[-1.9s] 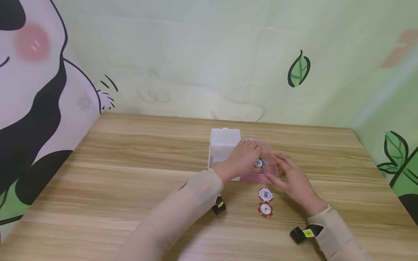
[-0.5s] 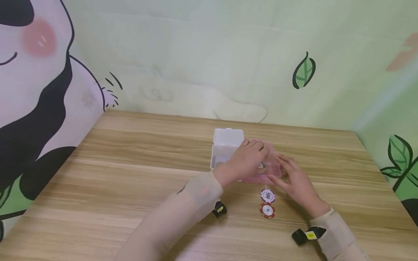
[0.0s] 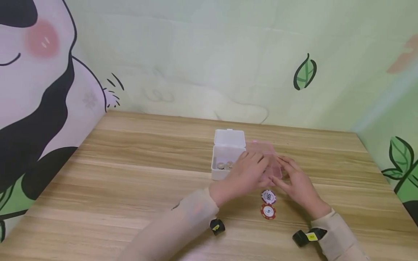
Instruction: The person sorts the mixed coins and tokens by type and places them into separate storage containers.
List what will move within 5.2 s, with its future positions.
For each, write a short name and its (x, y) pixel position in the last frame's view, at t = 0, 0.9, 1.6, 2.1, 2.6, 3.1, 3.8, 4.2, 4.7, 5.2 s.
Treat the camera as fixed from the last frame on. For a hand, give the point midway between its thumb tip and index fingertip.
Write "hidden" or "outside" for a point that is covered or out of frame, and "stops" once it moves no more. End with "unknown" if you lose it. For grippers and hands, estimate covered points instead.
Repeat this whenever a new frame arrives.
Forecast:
red poker chip: (268, 212) (268, 212) (269, 211) (269, 211) (268, 210) (267, 206) (261, 192) (261, 183) (261, 169) (262, 163)
left hand: (262, 170) (260, 198) (261, 205) (261, 205) (260, 205) (260, 201) (254, 187) (254, 178) (253, 167) (254, 160)

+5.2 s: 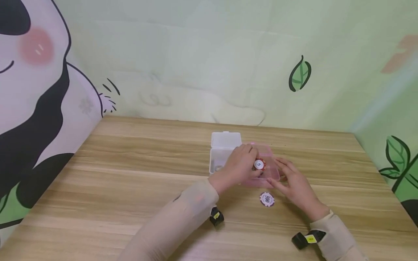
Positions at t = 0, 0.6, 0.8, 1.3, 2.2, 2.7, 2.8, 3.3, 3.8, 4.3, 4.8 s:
red poker chip: (259, 165) hidden hidden hidden hidden (248, 167) stops
left hand: (252, 162) (249, 161) (249, 161) (248, 161) (255, 176) (259, 191) (259, 191) (257, 193) (259, 192) (259, 196) (260, 197)

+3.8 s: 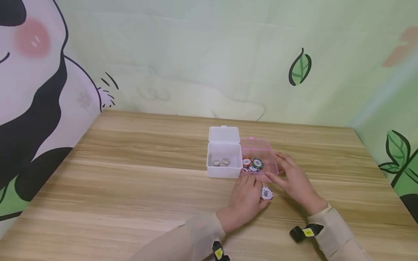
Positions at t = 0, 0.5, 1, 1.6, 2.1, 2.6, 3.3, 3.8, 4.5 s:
purple and white poker chip: (266, 194) (266, 195) (267, 197) (270, 196) (269, 193) (262, 182) (258, 163) (258, 159) (257, 163)
left hand: (258, 187) (258, 191) (259, 192) (262, 191) (261, 187) (254, 178) (250, 162) (252, 158) (250, 161)

